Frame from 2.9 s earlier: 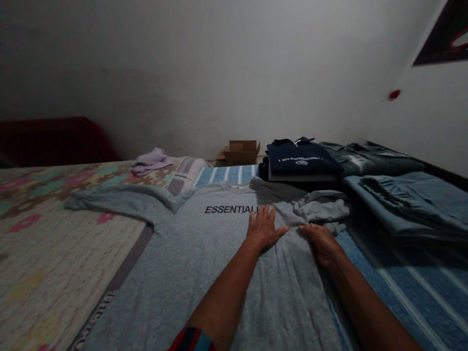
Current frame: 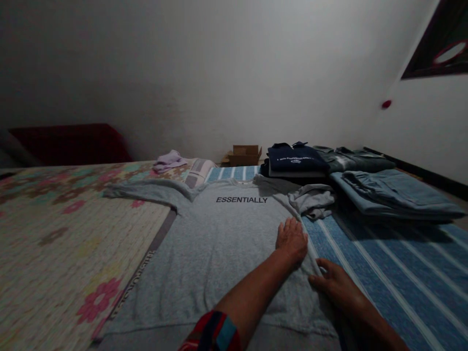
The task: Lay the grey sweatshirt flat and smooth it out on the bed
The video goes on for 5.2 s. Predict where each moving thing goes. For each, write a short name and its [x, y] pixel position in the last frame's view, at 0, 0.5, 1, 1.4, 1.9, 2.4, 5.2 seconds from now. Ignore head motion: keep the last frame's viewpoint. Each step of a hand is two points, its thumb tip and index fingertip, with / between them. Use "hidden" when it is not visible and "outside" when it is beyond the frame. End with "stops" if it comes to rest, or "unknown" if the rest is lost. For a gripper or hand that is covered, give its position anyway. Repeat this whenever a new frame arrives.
left hand: [307, 234]/[301, 223] [304, 263]/[294, 242] [317, 273]/[308, 250] [323, 274]/[312, 252] [320, 297]/[313, 270] [303, 309]/[296, 271] [189, 270]/[176, 252]
right hand: [309, 277]/[306, 268] [310, 276]/[311, 263] [317, 291]/[317, 268] [321, 295]/[319, 273] [324, 301]/[316, 287] [298, 285]/[294, 273] unknown

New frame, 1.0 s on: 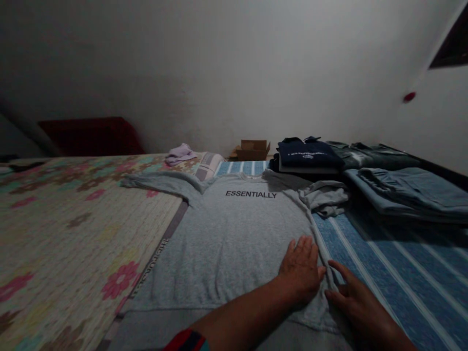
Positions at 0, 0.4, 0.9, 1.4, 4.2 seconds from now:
left hand: [328, 269]/[318, 247] [334, 270]/[322, 249] [331, 293]/[323, 266] [313, 303]/[305, 266] [200, 258]/[188, 240]
right hand: [327, 287]/[326, 264] [331, 291]/[329, 269] [334, 297]/[325, 283] [307, 280]/[303, 268] unknown

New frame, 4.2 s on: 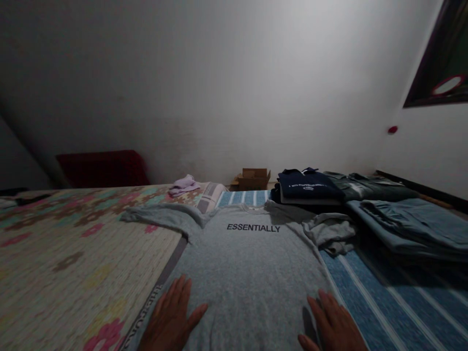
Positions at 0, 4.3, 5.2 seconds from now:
left hand: [200, 310]/[188, 285] [199, 306]/[190, 284] [296, 241]/[285, 230]

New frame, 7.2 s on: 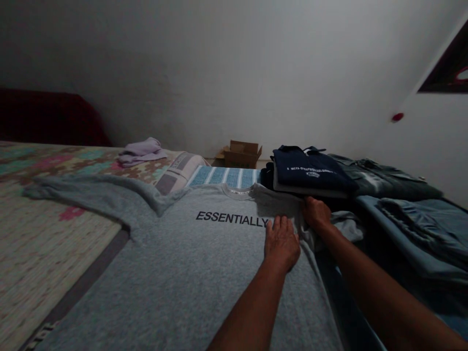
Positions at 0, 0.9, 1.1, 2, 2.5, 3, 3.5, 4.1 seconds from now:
grey sweatshirt: [221, 275] hidden hidden [222, 279] [222, 282] [217, 287] [217, 287] [221, 280]
left hand: [299, 234]/[291, 220] [300, 236]/[293, 224] [300, 236]/[294, 224] [300, 235]/[294, 223] [300, 236]/[293, 223] [285, 241]/[285, 227] [171, 211]/[176, 203] [183, 205]/[180, 202]

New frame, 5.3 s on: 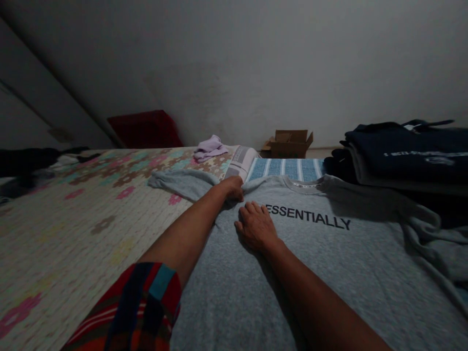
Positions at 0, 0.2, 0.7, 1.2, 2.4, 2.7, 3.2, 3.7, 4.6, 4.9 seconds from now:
grey sweatshirt: [296, 272] [296, 273] [294, 268] [292, 261] stops
left hand: [241, 201]/[239, 195] [239, 201]/[240, 195] [239, 195]/[241, 191] [253, 187]/[256, 182] [277, 194]/[270, 185] [279, 193]/[271, 186] [301, 251]/[285, 227] [308, 285]/[283, 247] [296, 330]/[261, 277] [292, 330]/[260, 278]
right hand: [236, 222]/[240, 217] [236, 222]/[240, 216] [237, 222]/[242, 214] [242, 221]/[248, 206] [312, 202]/[317, 198] [322, 208]/[323, 203] [348, 262]/[350, 238] [379, 305]/[384, 271] outside/[426, 328] outside

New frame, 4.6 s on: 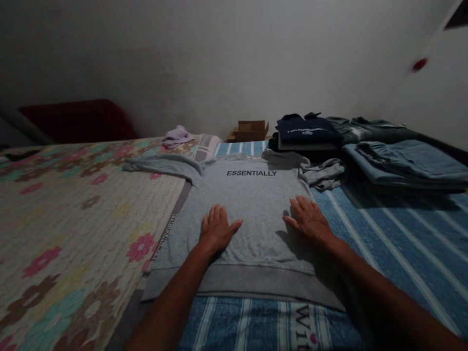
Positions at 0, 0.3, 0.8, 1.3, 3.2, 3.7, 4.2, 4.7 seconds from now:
left hand: [239, 220]/[222, 208] [238, 222]/[222, 210] [251, 229]/[240, 213] [255, 238]/[243, 219] [221, 235]/[196, 227] [219, 234]/[194, 228] [218, 235]/[195, 228] [221, 244]/[197, 233]
right hand: [285, 219]/[290, 203] [280, 242]/[281, 224] [289, 284]/[281, 257] [288, 302]/[277, 268] unknown

